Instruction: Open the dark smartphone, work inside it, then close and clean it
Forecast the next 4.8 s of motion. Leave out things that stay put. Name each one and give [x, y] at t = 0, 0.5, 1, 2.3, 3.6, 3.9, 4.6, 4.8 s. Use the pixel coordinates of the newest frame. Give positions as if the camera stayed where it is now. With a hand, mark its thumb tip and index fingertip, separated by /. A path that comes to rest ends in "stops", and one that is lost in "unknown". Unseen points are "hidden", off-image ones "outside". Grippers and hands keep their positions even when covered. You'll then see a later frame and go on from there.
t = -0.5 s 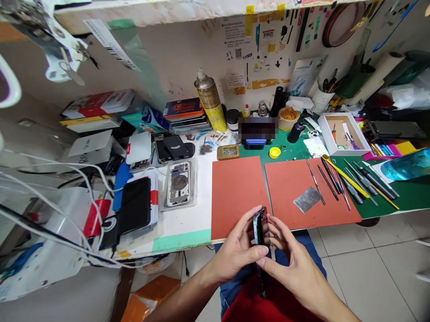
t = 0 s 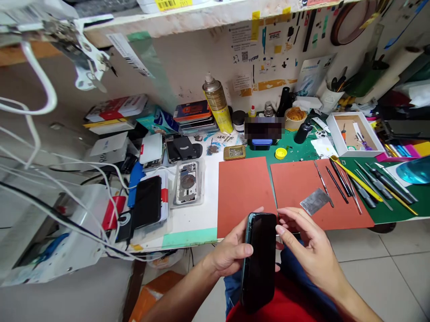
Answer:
dark smartphone: [259, 260] [256, 263] [257, 264] [258, 256] [245, 236] [244, 229] [252, 213] [241, 196]
left hand: [251, 251]/[261, 210] [244, 254]/[263, 212] [244, 257]/[264, 213] [249, 225]/[266, 210] [256, 213]/[247, 210] [253, 204]/[258, 211] [233, 186]/[251, 190] [199, 189]/[228, 178]
right hand: [278, 226]/[274, 214] [279, 224]/[276, 224] [279, 222]/[278, 224] [283, 220]/[282, 219] unknown

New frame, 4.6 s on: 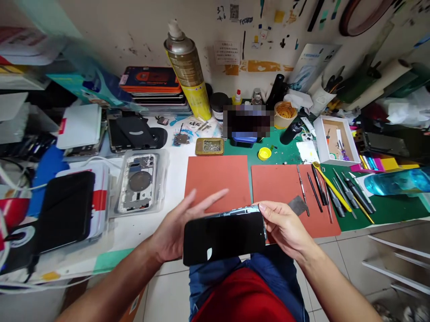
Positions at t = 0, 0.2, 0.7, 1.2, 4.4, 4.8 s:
dark smartphone: [225, 236] [214, 210] [210, 205] [213, 205] [201, 207] [198, 206]
silver metal tweezers: [328, 202] [328, 202] [328, 202] [328, 202] [297, 209] [286, 263]
left hand: [203, 194]/[227, 196] [151, 200]/[199, 181] [174, 180]/[204, 161] [181, 175]/[210, 161] [160, 183]/[190, 162] [158, 183]/[185, 162]
right hand: [258, 204]/[252, 220] [255, 205]/[242, 209] [243, 220]/[232, 217] [243, 222]/[234, 222] [294, 213]/[294, 208] [264, 242]/[265, 236]

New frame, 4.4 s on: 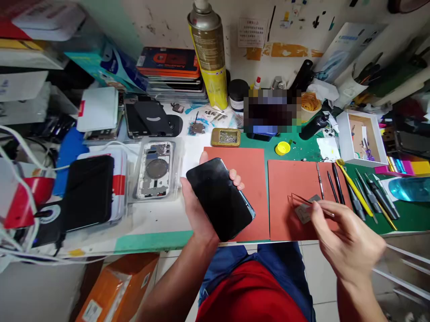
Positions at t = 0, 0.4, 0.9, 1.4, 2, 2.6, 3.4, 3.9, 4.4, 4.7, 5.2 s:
dark smartphone: [220, 199] [217, 197] [214, 197] stops
silver metal tweezers: [319, 208] [310, 262] [282, 257] [280, 256] [290, 254] [282, 251] [294, 244] [322, 178] [317, 181] [332, 197] [282, 242]
left hand: [182, 171]/[210, 151] [179, 171]/[205, 151] [171, 174]/[198, 153] [170, 176]/[197, 153] [172, 174]/[199, 153] [172, 173]/[200, 152] [173, 173]/[199, 153] [179, 169]/[199, 153] [178, 169]/[198, 153] [173, 170]/[200, 152] [174, 173]/[198, 153]
right hand: [315, 212]/[316, 207] [284, 239]/[287, 233] [264, 237]/[266, 234] [263, 236]/[264, 233] [269, 237]/[271, 235] [264, 235]/[268, 232] [272, 228]/[278, 226] [308, 167]/[306, 163] [310, 174]/[307, 170] [312, 186]/[312, 181] [269, 232]/[263, 224]

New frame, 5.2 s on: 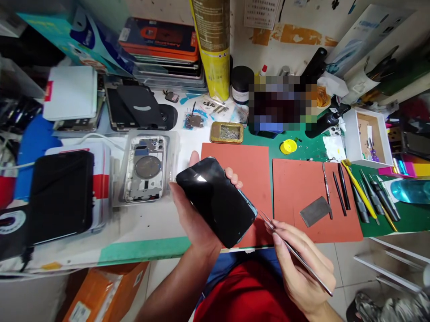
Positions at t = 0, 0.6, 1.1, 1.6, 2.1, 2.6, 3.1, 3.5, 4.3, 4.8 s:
dark smartphone: [216, 201] [216, 200] [216, 200] [216, 199] [215, 200] [215, 200] [217, 198] [217, 199] [220, 198] [225, 199]
silver metal tweezers: [296, 254] [293, 251] [290, 246] [292, 245] [289, 244] [289, 244] [286, 241] [302, 238] [315, 172] [307, 175]
left hand: [170, 175]/[198, 150] [170, 177]/[197, 149] [173, 174]/[201, 151] [175, 175]/[204, 152] [173, 176]/[201, 151] [172, 176]/[199, 151] [177, 172]/[202, 152] [178, 172]/[202, 152] [179, 173]/[203, 151] [186, 176]/[209, 153]
right hand: [278, 239]/[273, 233] [276, 237]/[272, 231] [273, 236]/[270, 227] [275, 234]/[271, 226] [273, 233]/[269, 227] [273, 232]/[268, 226] [272, 231]/[266, 224] [284, 224]/[281, 217] [304, 181]/[304, 165] [232, 238]/[246, 193]

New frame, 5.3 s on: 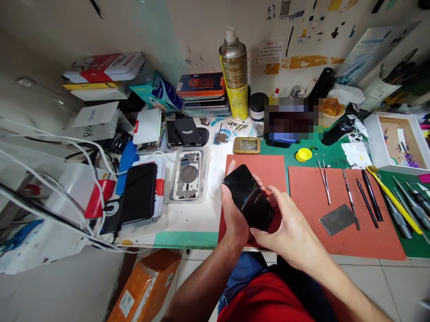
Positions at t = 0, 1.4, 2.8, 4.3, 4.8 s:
left hand: [222, 179]/[232, 161] [197, 177]/[219, 153] [257, 188]/[224, 153] unknown
right hand: [257, 226]/[263, 188] [268, 232]/[286, 201] [269, 228]/[290, 202] [406, 211]/[413, 213] [425, 195]/outside

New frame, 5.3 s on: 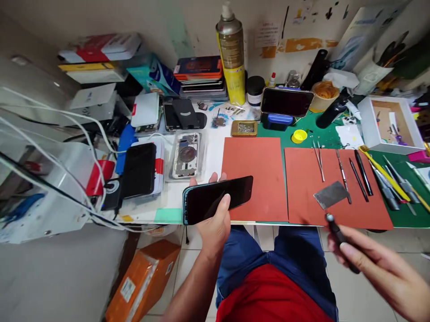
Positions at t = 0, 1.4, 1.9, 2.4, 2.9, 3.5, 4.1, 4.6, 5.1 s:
dark smartphone: [218, 199] [210, 206] [210, 207] stops
black precision screwdriver: [341, 241] [269, 223] stops
left hand: [227, 193]/[191, 176] [222, 198]/[181, 187] [224, 200]/[185, 190] [225, 200]/[189, 189] [225, 199]/[191, 188] [225, 200]/[190, 190] [226, 199]/[189, 188] [226, 200]/[190, 189] [228, 201]/[189, 192]
right hand: [352, 242]/[339, 223] [263, 224]/[259, 224] [262, 223]/[259, 224] [262, 223]/[259, 224] [262, 223]/[260, 228] [262, 223]/[258, 225] [262, 223]/[260, 228] [262, 222]/[258, 221] [262, 222]/[256, 219]

